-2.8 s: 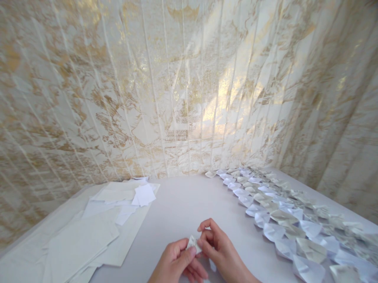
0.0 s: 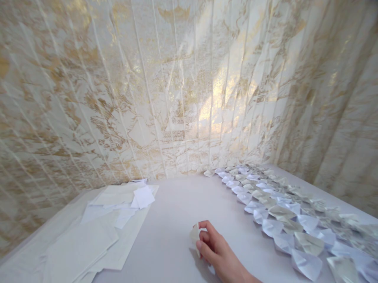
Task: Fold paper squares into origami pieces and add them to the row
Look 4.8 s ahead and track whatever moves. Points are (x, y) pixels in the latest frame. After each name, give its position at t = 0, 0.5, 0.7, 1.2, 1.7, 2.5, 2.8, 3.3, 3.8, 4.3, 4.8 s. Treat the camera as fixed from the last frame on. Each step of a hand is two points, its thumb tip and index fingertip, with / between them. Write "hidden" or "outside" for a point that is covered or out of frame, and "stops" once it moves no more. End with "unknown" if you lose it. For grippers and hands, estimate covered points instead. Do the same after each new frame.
cream origami paper boat: (195, 235) (195, 235) (195, 236) (194, 239) (196, 238) (193, 242) (190, 245) (195, 253) (194, 255) (200, 254) (193, 243)
right hand: (195, 239)/(195, 236) (194, 239)/(194, 234) (198, 238)/(195, 235) (197, 238)/(193, 236) (196, 244)/(192, 239) (199, 236)/(195, 247) (194, 247)/(194, 256) (196, 242)/(195, 246) (194, 243)/(199, 257) (197, 235)/(199, 240) (196, 242)/(196, 243)

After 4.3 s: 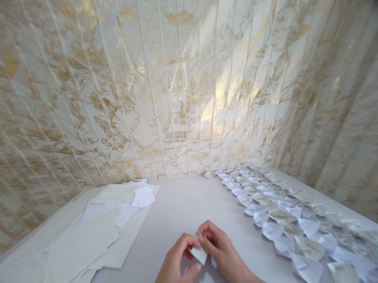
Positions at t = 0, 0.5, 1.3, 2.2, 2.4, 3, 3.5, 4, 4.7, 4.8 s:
cream origami paper boat: (199, 254) (193, 243) (196, 250) (201, 265) (194, 245) (189, 245) (193, 250) (195, 246) (195, 244) (195, 242)
left hand: (199, 264)/(198, 250) (193, 248)/(194, 240) (194, 242)/(186, 253) (199, 250)/(191, 252) (193, 240)/(186, 248) (191, 233)/(190, 248) (196, 242)/(191, 259) (198, 246)/(197, 258) (196, 242)/(196, 254) (194, 240)/(196, 250)
right hand: (197, 235)/(199, 240) (196, 242)/(196, 243) (196, 241)/(201, 248) (197, 244)/(195, 241) (196, 245)/(200, 245) (199, 251)/(189, 245) (193, 252)/(199, 261) (195, 242)/(201, 253) (194, 243)/(206, 250) (194, 242)/(205, 249)

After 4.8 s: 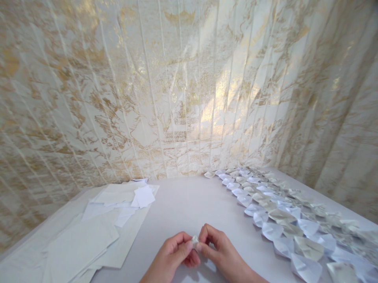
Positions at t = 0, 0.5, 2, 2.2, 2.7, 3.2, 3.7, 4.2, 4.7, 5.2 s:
cream origami paper boat: (195, 242) (195, 241) (194, 242) (194, 244) (194, 243) (193, 244) (193, 256) (191, 242) (194, 238) (193, 247)
left hand: (194, 240)/(196, 250) (193, 238)/(190, 250) (196, 243)/(193, 245) (195, 241)/(193, 256) (193, 239)/(194, 255) (192, 240)/(191, 240) (189, 247)/(189, 256) (186, 234)/(184, 243) (182, 234)/(179, 235) (191, 246)/(190, 253)
right hand: (194, 242)/(204, 250) (196, 239)/(202, 246) (195, 243)/(199, 239) (195, 242)/(196, 247) (194, 241)/(199, 261) (198, 239)/(198, 240) (194, 249)/(194, 256) (198, 234)/(200, 242) (196, 245)/(197, 235) (196, 248)/(199, 253)

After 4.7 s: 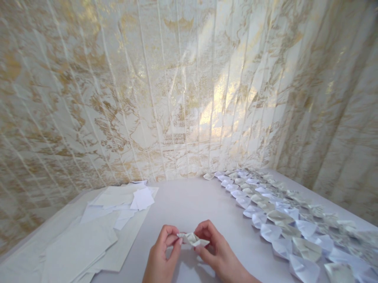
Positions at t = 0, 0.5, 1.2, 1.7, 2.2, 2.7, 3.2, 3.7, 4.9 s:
cream origami paper boat: (193, 240) (192, 249) (193, 238) (193, 245) (193, 249) (193, 248) (199, 242) (214, 183) (213, 181)
left hand: (181, 236)/(178, 237) (190, 248)/(189, 256) (187, 238)/(189, 253) (182, 246)/(188, 238) (183, 253)/(186, 242) (183, 253)/(187, 243) (187, 253)/(188, 238) (186, 264)/(191, 245) unknown
right hand: (195, 247)/(196, 237) (195, 250)/(198, 255) (198, 239)/(196, 241) (203, 242)/(194, 236) (205, 248)/(194, 232) (206, 249)/(194, 232) (211, 232)/(202, 224) (215, 177)/(216, 172) (194, 245)/(196, 259)

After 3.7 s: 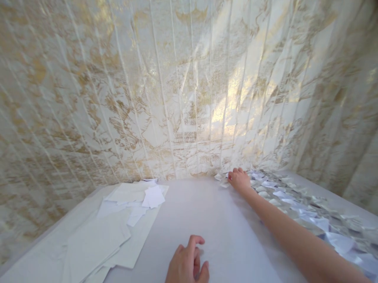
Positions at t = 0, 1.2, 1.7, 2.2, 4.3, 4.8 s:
cream paper sheet: (96, 244) hidden hidden hidden (203, 250) (207, 247)
right hand: (227, 177)/(228, 172) (208, 248)/(210, 263) (210, 258)/(208, 269) (221, 253)/(210, 225) (207, 237)/(200, 223) (226, 255)/(208, 226)

